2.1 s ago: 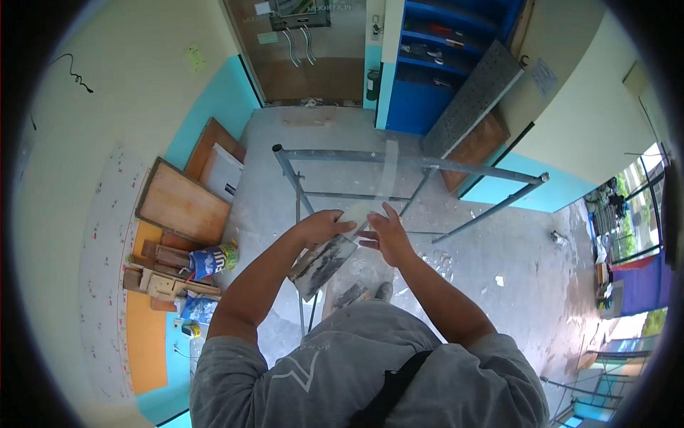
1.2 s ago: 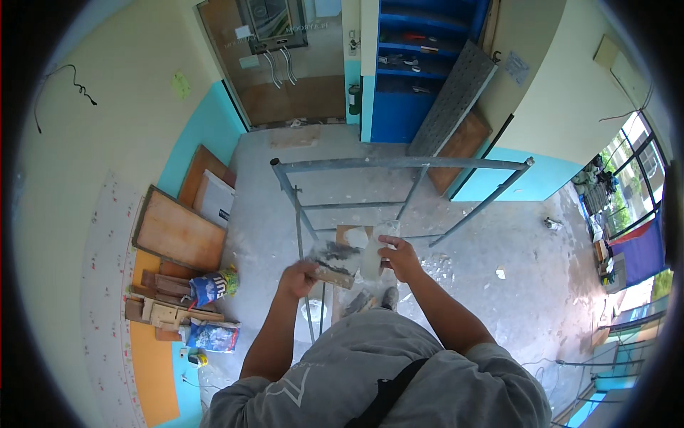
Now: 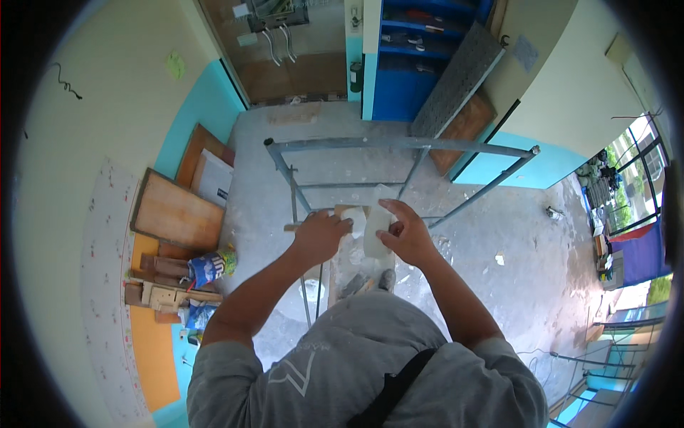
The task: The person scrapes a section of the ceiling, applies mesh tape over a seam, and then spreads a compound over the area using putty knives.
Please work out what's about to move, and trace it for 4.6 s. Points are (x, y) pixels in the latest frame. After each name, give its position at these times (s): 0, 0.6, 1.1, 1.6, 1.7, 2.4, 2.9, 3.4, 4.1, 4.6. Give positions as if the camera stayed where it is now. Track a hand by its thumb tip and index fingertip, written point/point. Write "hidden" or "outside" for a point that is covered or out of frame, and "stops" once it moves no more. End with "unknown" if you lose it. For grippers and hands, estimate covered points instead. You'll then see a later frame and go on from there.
wide putty knife with brown wooden handle: (326, 217) (369, 211) (291, 175) (271, 145) (270, 146) (279, 143) stops
roll of white mesh tape: (376, 232) (384, 228) (411, 234) (425, 259) (425, 256) (384, 211) (265, 135) stops
strip of white mesh tape: (385, 196) (390, 200) (417, 211) hidden hidden hidden (432, 268) (432, 272) outside hidden
left hand: (338, 237)/(346, 227) (370, 234)/(378, 223) (270, 168)/(270, 169) (257, 155)/(260, 157) (256, 154)/(259, 156) (380, 228)/(371, 214) (273, 144)/(271, 138) (347, 182)/(342, 164) (279, 23)/(271, 2) unknown
right hand: (383, 235)/(384, 205) (389, 230)/(387, 199) (415, 233)/(419, 207) (431, 259)/(436, 238) (432, 256)/(436, 236) (407, 210)/(411, 203) (431, 280)/(435, 270) (440, 275)/(432, 271) unknown

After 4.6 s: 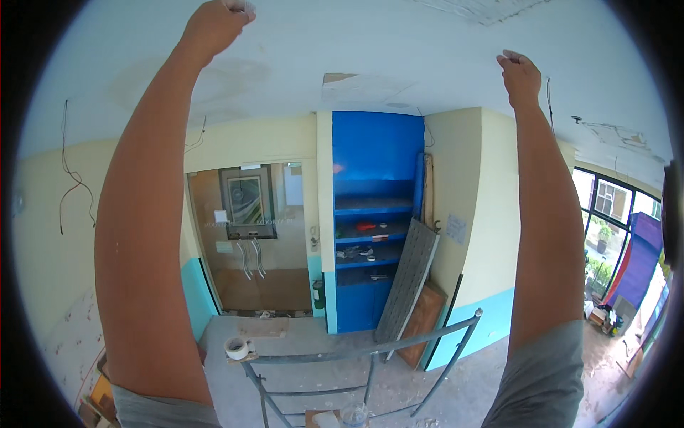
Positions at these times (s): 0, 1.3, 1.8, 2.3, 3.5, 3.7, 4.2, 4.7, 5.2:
strip of white mesh tape: (379, 32) (420, 1) outside (430, 1) (436, 4) (433, 3) outside outside outside
left hand: (257, 13)/(247, 15) outside outside outside outside outside (355, 8)/outside outside outside
right hand: (501, 57)/(504, 55) (491, 15)/(495, 19) (492, 15)/(498, 21) (490, 14)/(497, 19) (482, 9)/(484, 19) (485, 11)/(486, 21) (443, 2)/(448, 3) (447, 9)/(462, 4) (461, 11)/(473, 9)

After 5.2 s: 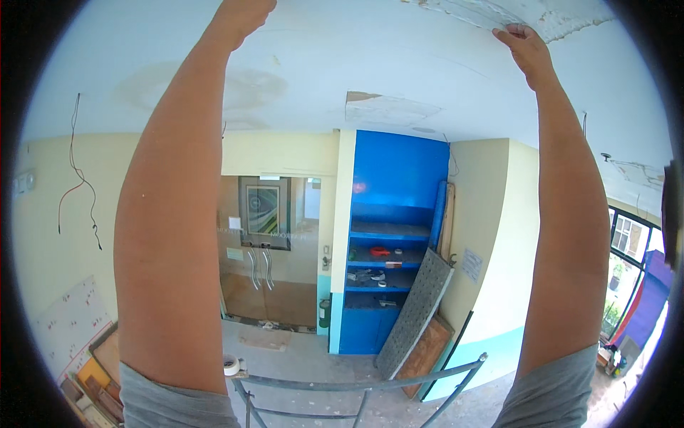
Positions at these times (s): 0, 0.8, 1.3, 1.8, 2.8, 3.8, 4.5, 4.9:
wide putty knife with brown wooden handle: (239, 371) (239, 371) (239, 371) (239, 371) outside outside hidden outside
left hand: (274, 3)/outside (224, 140)/(209, 114) (224, 382)/(210, 375) (227, 379)/(225, 365) (236, 377)/(225, 364) outside outside outside
right hand: (496, 29)/(508, 27) (517, 191)/(513, 179) outside outside outside outside unknown

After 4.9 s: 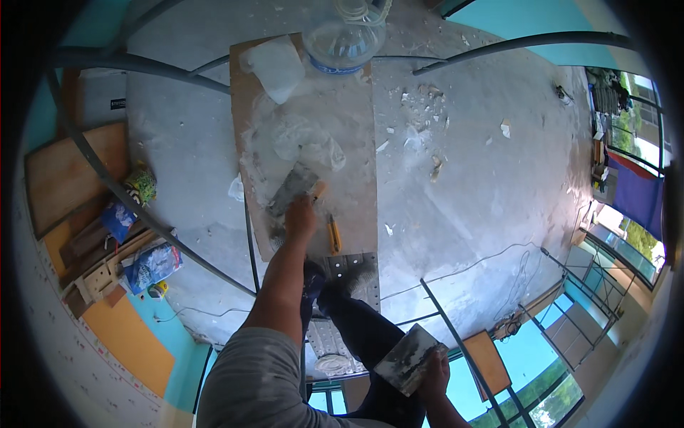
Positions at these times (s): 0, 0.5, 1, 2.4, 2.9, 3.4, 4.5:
wide putty knife with orange-yellow handle: (296, 190) (262, 185) (291, 161) hidden hidden hidden hidden
left hand: (308, 207)/(307, 199) (264, 184)/(261, 180) (281, 166)/(278, 158) unknown

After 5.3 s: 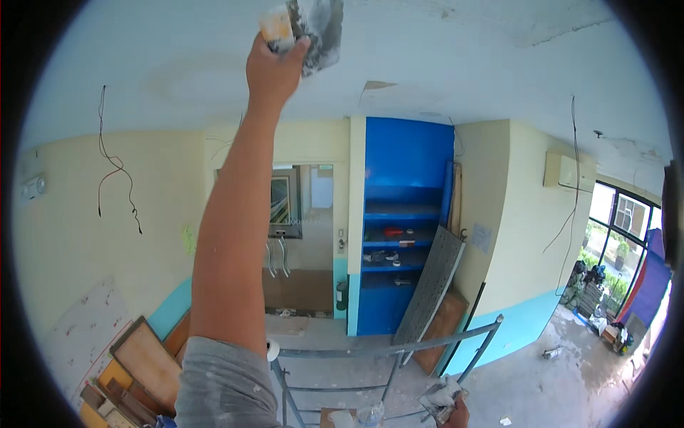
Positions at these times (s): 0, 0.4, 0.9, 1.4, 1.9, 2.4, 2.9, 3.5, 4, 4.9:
wide putty knife with brown wooden handle: (441, 398) (451, 392) (450, 394) (444, 398) (451, 407) (462, 415) (493, 405) (472, 396) (439, 393) (451, 394)
wide putty knife with orange-yellow handle: (307, 32) outside outside outside outside (420, 407) (395, 407) (433, 392) (392, 324) outside
left hand: (308, 42)/(283, 33) outside outside outside outside (428, 389)/(427, 390) (393, 402)/(387, 387) (423, 393)/(417, 374) (381, 327)/(374, 317) outside
right hand: (462, 393)/(448, 388) (469, 392)/(457, 387) (469, 394)/(455, 389) (466, 398)/(452, 393) (470, 405)/(461, 398) (480, 406)/(465, 404) (511, 404)/(499, 399) (481, 398)/(479, 389) (461, 393)/(453, 386) (470, 392)/(458, 387)

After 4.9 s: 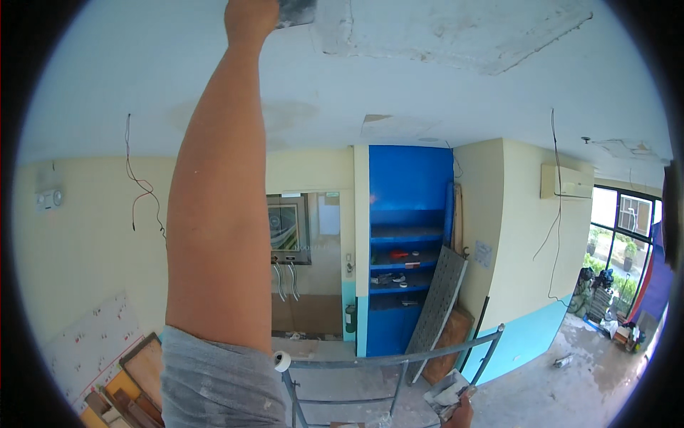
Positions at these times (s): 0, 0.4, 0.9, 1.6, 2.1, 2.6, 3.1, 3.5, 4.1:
wide putty knife with brown wooden handle: (449, 394) (449, 397) (445, 408) (443, 417) (458, 408) (443, 401) (437, 397) (445, 393) (436, 396)
wide putty knife with orange-yellow handle: (292, 12) (269, 6) (325, 217) (394, 416) (396, 416) (405, 368) (270, 18) outside outside
left hand: outside (249, 14)/(226, 4) outside (394, 396)/(394, 400) (392, 415)/(379, 396) (394, 379)/(380, 359) (268, 20)/(240, 19) outside outside
right hand: (467, 391)/(455, 387) (467, 394)/(455, 391) (469, 403)/(453, 398) (465, 409)/(449, 403) (478, 408)/(471, 400) (460, 407)/(459, 397) (454, 397)/(446, 393) (458, 397)/(453, 392) (450, 402)/(445, 396)

